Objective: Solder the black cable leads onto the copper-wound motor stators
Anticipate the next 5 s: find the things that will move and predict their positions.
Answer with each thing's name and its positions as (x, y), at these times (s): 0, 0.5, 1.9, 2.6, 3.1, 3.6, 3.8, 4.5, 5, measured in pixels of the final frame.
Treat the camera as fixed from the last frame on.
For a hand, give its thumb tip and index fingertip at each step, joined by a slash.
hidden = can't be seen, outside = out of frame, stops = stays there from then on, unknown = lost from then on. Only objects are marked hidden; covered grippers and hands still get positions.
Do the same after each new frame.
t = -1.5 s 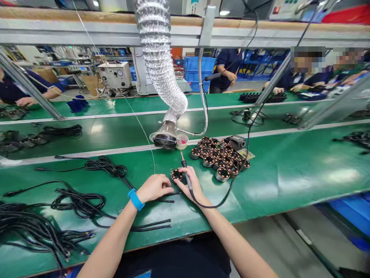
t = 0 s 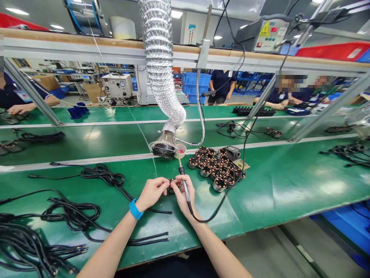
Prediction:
soldering iron: (184, 184) (180, 189) (193, 190) (191, 191) (193, 192) (192, 191) (188, 189) (172, 181) (178, 182)
thin silver solder wire: (143, 136) (141, 137) (133, 140) (132, 140) (132, 140) (132, 140) (132, 140) (134, 138) (136, 138)
left hand: (169, 182)/(171, 187) (169, 188)/(170, 193) (165, 180)/(163, 183) stops
right hand: (173, 183)/(176, 179) (167, 190)/(169, 183) (187, 182)/(179, 182) (183, 184)/(177, 185) (186, 183)/(179, 184) (186, 183)/(179, 184) (182, 181)/(176, 179) (169, 180)/(162, 174) (173, 179)/(170, 173)

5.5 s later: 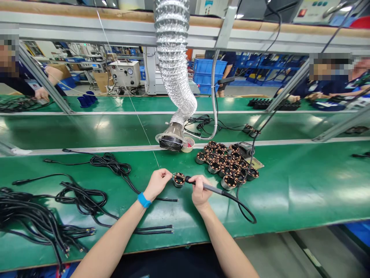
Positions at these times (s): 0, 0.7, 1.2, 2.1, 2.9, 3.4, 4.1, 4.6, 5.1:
soldering iron: (204, 186) (203, 184) (205, 184) (204, 184) (181, 179) (183, 181) (196, 190) (199, 198) (198, 199)
right hand: (198, 177)/(188, 182) (196, 176)/(186, 181) (199, 176)/(189, 180) (200, 175)/(189, 180) (177, 177)/(172, 169) (178, 178)/(175, 171) (188, 184)/(187, 179) (190, 192)/(186, 191) (188, 192)/(184, 191)

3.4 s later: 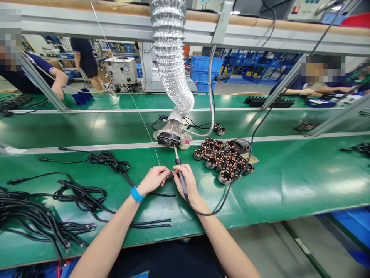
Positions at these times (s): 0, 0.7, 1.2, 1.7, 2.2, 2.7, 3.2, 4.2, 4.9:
soldering iron: (182, 176) (194, 184) (197, 192) (196, 192) (198, 191) (198, 192) (199, 191) hidden (183, 180)
right hand: (176, 173)/(173, 167) (186, 179)/(185, 174) (188, 186)/(184, 185) (187, 187)/(182, 186) (189, 186)/(184, 185) stops

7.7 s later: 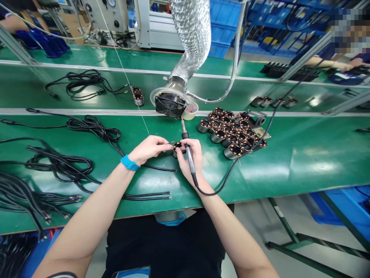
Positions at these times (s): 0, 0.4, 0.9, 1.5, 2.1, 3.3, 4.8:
soldering iron: (188, 152) (190, 148) (187, 149) (188, 152) (189, 153) (205, 154) (207, 162)
copper-wound motor stator: (179, 149) (178, 146) (175, 146) (178, 148) (179, 149) (169, 137) (164, 125)
bundled black cable: (88, 124) (82, 121) (76, 124) (82, 124) (87, 124) (88, 127) (86, 124)
thin silver solder wire: (133, 93) (127, 75) (123, 77) (127, 80) (130, 82) (127, 82) (138, 89)
left hand: (174, 146)/(170, 150) (174, 144)/(172, 147) (176, 145)/(171, 147) (176, 142)/(171, 149) (174, 139)/(169, 145) (169, 126)/(165, 132) (180, 146)/(179, 156)
right hand: (179, 147)/(180, 142) (176, 144)/(180, 137) (177, 144)/(180, 138) (180, 147)/(181, 142) (180, 149)/(180, 142) (199, 149)/(199, 136) (200, 155)/(196, 151)

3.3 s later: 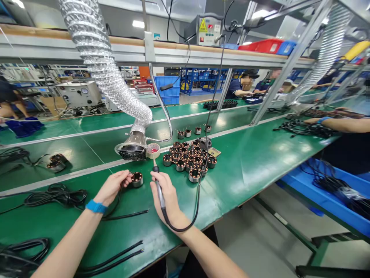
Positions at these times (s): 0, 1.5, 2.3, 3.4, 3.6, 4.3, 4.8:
soldering iron: (159, 188) (167, 194) (153, 192) (155, 192) (159, 189) (148, 186) (143, 188)
copper-wound motor stator: (137, 180) (132, 170) stops
copper-wound motor stator: hidden (152, 190) (144, 193) (144, 193) (149, 189) (138, 190) (135, 190)
thin silver solder wire: (91, 148) (102, 150) (92, 150) (95, 151) (92, 153) (89, 147) (89, 148)
left hand: (132, 171)/(133, 176) (145, 186)/(147, 195) (136, 186)/(137, 193) (134, 185)/(134, 200) (140, 200)/(131, 207) (129, 188)/(133, 190) (129, 192)/(130, 194)
right hand: (154, 185)/(151, 174) (160, 189)/(158, 186) (145, 197)/(142, 188) (145, 198)/(144, 188) (149, 193)/(149, 184) (135, 191)/(137, 181) (131, 190)/(130, 181)

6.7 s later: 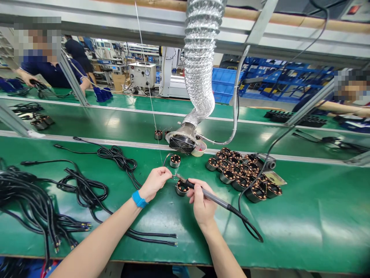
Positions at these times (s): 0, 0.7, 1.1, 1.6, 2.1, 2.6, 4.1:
soldering iron: (207, 194) (208, 194) (190, 185) (186, 186) (205, 192) (208, 198) (183, 186)
left hand: (173, 175)/(170, 177) (173, 175)/(170, 177) (174, 178)/(172, 182) stops
right hand: (196, 184)/(189, 181) (198, 184)/(190, 181) (183, 180)/(180, 169) (181, 181)/(177, 171) (195, 184)/(191, 177) (195, 189)/(187, 189) (179, 181)/(175, 169)

